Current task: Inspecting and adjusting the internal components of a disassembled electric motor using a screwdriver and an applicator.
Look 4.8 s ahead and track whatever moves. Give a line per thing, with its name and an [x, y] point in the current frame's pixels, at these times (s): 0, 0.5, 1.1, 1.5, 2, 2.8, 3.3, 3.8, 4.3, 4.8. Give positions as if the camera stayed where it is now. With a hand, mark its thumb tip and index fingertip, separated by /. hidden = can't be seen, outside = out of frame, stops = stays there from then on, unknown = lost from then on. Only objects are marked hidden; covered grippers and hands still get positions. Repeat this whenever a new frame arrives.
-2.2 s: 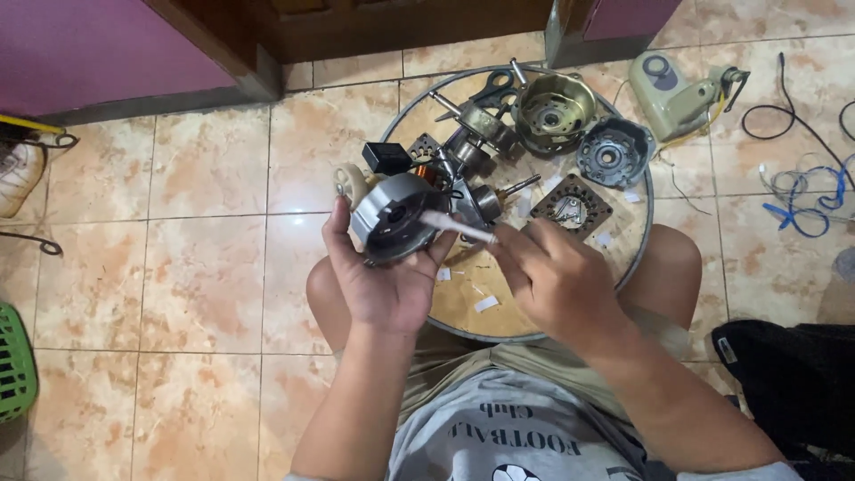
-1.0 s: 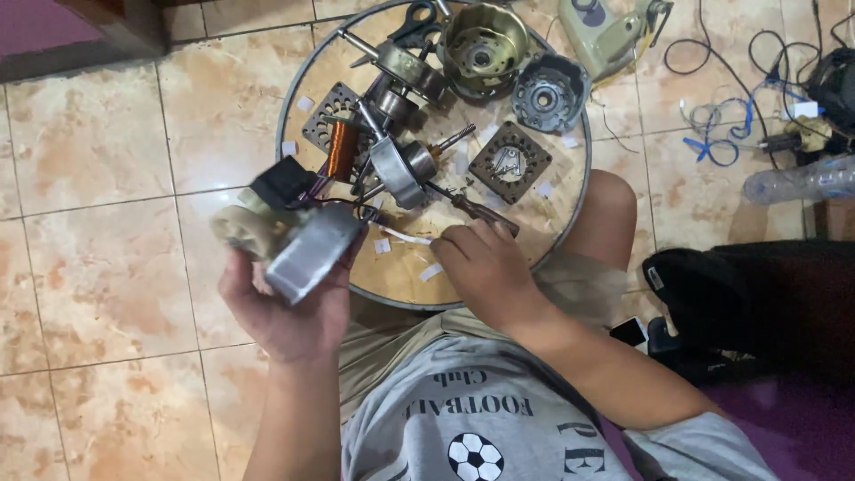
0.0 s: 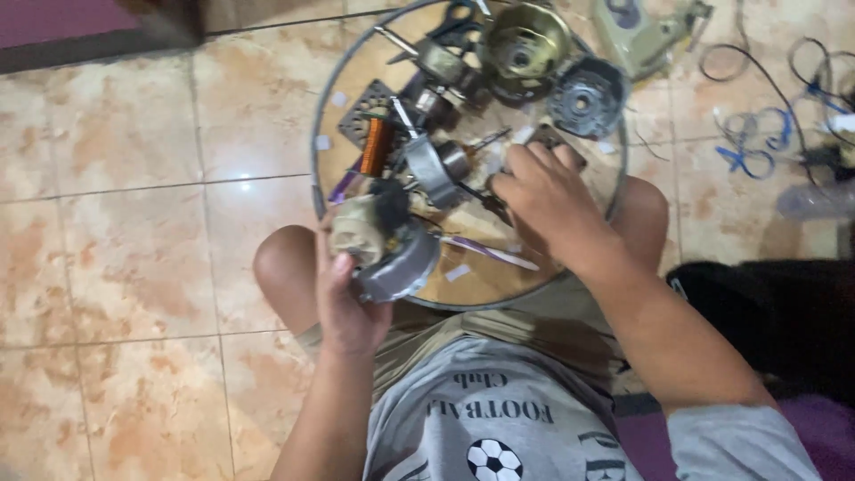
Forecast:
silver motor housing with white gearbox: [381, 243] [416, 241] [446, 251] [465, 258] [438, 258] [413, 226] [421, 226] [445, 245] [435, 254] [432, 260]
small metal screw: hidden [512, 220] [520, 229] [527, 228] [532, 229] hidden hidden hidden hidden [489, 248]
left hand: [342, 252]/[331, 205] [421, 271]/[372, 217] [478, 281]/[424, 260] [486, 292]/[470, 294] [456, 322]/[392, 231] [359, 215]/[412, 181] [327, 222]/[380, 188] [416, 276]/[422, 214] [435, 268]/[434, 233] [419, 244]/[416, 221]
right hand: [513, 206]/[506, 194] [518, 224]/[522, 216] [530, 234]/[527, 221] [545, 227]/[535, 218] [546, 229]/[545, 212] [485, 275]/[488, 238] [487, 278]/[470, 250] [500, 269]/[473, 261] [471, 294]/[451, 299] [501, 253]/[495, 242]

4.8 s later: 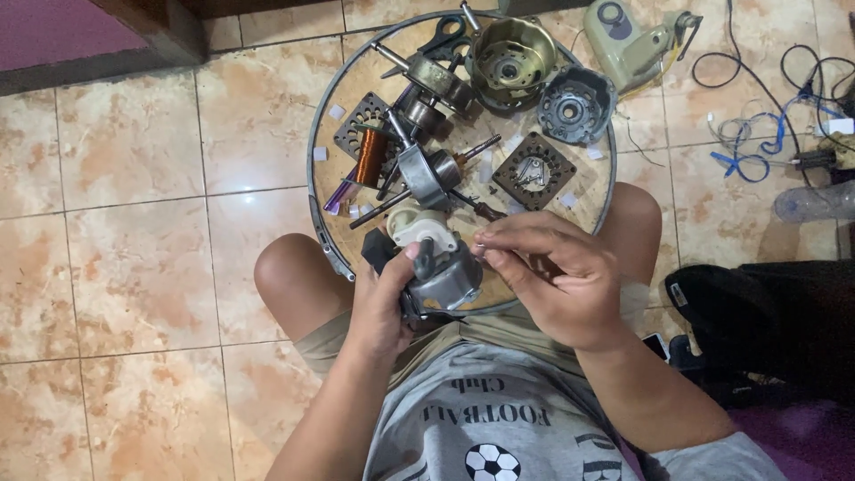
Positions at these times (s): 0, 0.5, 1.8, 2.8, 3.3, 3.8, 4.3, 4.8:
silver motor housing with white gearbox: [425, 263] [428, 255] [411, 248] [387, 270] [384, 266] [373, 261] [387, 274] [387, 274]
small metal screw: [478, 250] [471, 245] [471, 245] [438, 256] hidden hidden hidden hidden
left hand: [411, 247]/[409, 225] [426, 254]/[405, 212] [401, 242]/[393, 195] [421, 280]/[354, 233] [429, 273]/[349, 234] [397, 272]/[336, 239] [427, 277]/[338, 243] [433, 280]/[350, 242]
right hand: [490, 254]/[484, 244] [481, 248]/[479, 235] [466, 253]/[472, 245] [437, 267]/[435, 255] [424, 263]/[434, 246] [425, 272]/[431, 237] [430, 257]/[438, 248] [425, 271]/[435, 247]

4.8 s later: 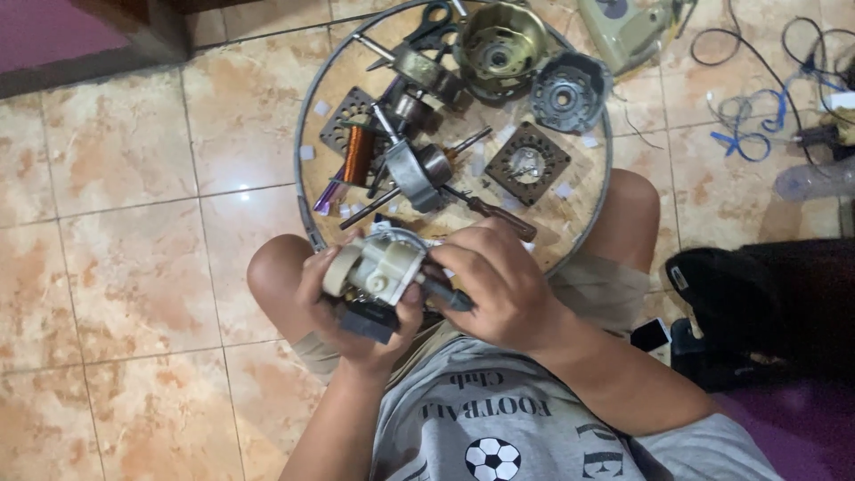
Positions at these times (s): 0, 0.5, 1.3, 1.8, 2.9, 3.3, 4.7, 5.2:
silver motor housing with white gearbox: [378, 277] [378, 265] [364, 261] stops
small metal screw: hidden hidden hidden [469, 205] hidden hidden [471, 217] [483, 218]
left hand: [426, 280]/[339, 246] [402, 276]/[334, 242] [402, 265]/[319, 234] [394, 267]/[309, 234] [399, 265]/[318, 231] [405, 269]/[323, 235] stops
right hand: [416, 273]/[425, 249] [422, 273]/[430, 237] [446, 246]/[433, 228] [485, 205]/[499, 164] [506, 180]/[506, 158] [502, 183]/[508, 157] [484, 216]/[506, 188] [487, 221]/[509, 188]

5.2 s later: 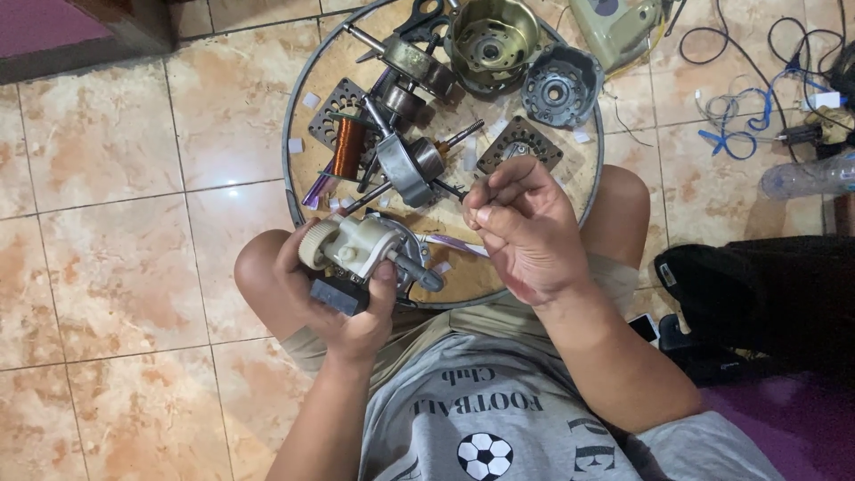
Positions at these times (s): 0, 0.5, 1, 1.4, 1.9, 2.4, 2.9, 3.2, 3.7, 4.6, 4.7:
small metal screw: [474, 211] [465, 199] [459, 195] [420, 239] hidden hidden hidden hidden hidden hidden hidden
left hand: [396, 261]/[313, 226] [396, 263]/[313, 226] [387, 253]/[310, 213] [406, 266]/[329, 224] [388, 273]/[319, 234] [406, 265]/[323, 230] [392, 261]/[321, 226] [361, 258]/[295, 223] [365, 256]/[318, 219] [359, 238]/[330, 206] [365, 238]/[335, 206]
right hand: [478, 214]/[499, 181] [483, 203]/[497, 166] [464, 206]/[472, 193] [428, 248]/[419, 238] [431, 270]/[422, 233] [417, 245]/[418, 237] [425, 237]/[418, 234] [497, 174]/[491, 174] [467, 178]/[474, 198] [466, 174]/[467, 176] [459, 193]/[471, 193]

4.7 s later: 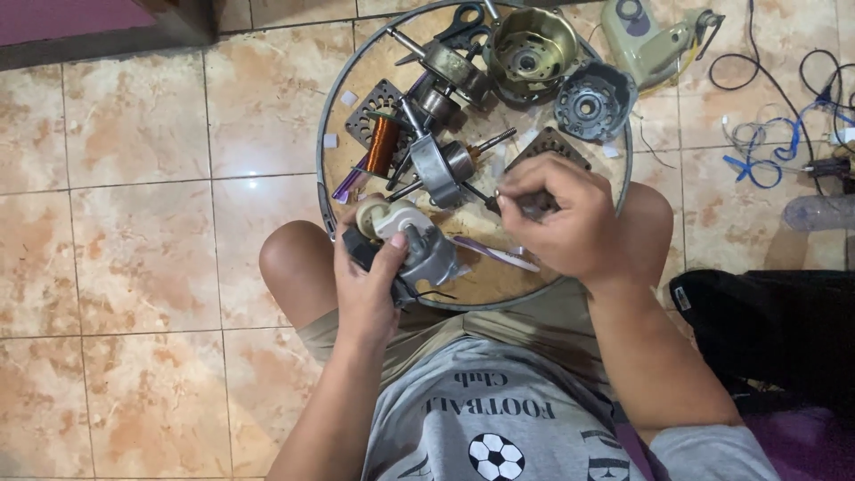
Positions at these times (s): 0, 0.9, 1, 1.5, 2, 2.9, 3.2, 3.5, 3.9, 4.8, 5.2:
silver motor housing with white gearbox: [401, 242] [419, 244] [418, 244] [418, 242] [420, 241] [373, 238] [378, 235] [356, 233] [353, 223] stops
wooden-handled screwdriver: [493, 203] [493, 203] [493, 203] [493, 203] [493, 203] [493, 203] [500, 203] [532, 206] [486, 270] [471, 267] [471, 262]
small metal screw: [497, 194] [447, 257] [447, 255] [444, 255] [447, 253] hidden hidden hidden hidden hidden hidden
left hand: [400, 235]/[370, 201] [451, 257]/[389, 206] [450, 257]/[389, 208] [442, 253]/[386, 202] [449, 248]/[386, 204] [398, 238]/[328, 201] [408, 241]/[337, 206] [394, 233]/[319, 202] [380, 237]/[316, 194] [375, 239]/[301, 197] [376, 234]/[300, 195]
right hand: [496, 197]/[507, 197] [457, 254]/[452, 255] [459, 253]/[451, 254] [453, 255]/[448, 253] [446, 253]/[452, 253] [526, 199]/[531, 188] [502, 220]/[514, 211] [540, 212]/[543, 205] [502, 297]/[499, 252] [469, 301]/[489, 251] [463, 300]/[487, 246]

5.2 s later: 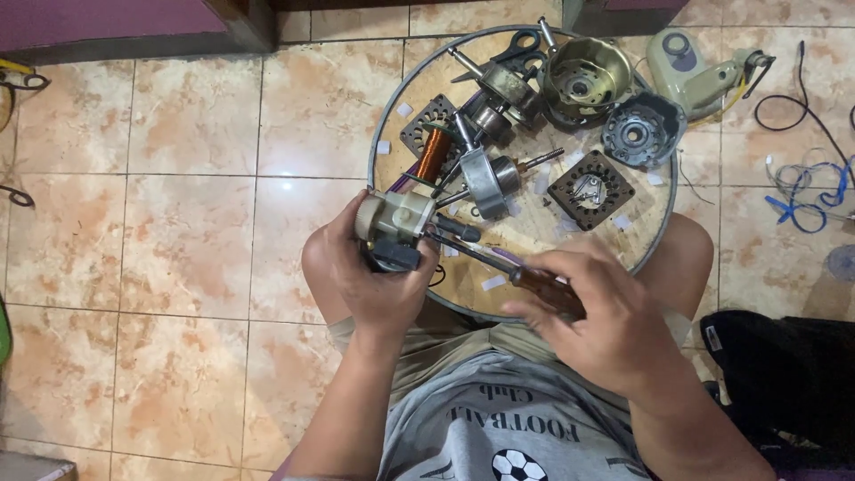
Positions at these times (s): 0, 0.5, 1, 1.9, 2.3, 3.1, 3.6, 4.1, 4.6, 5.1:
silver motor housing with white gearbox: [399, 226] [401, 229] [399, 226] [399, 222] [402, 224] [386, 222] [384, 230] [377, 232] stops
left hand: [423, 240]/[359, 196] [424, 243]/[360, 197] [423, 239]/[360, 195] [423, 231]/[362, 191] [429, 233]/[364, 189] [399, 225]/[351, 179] [395, 234]/[359, 185] [399, 239]/[347, 189] [395, 247]/[336, 201] [407, 247]/[343, 206]
right hand: [505, 311]/[535, 261] [523, 296]/[543, 275] [514, 286]/[536, 264] [498, 286]/[511, 266] [505, 303]/[523, 275] [529, 288]/[534, 272] [501, 279]/[505, 254] [507, 279]/[510, 262] [504, 296]/[513, 266] [503, 293]/[517, 270]

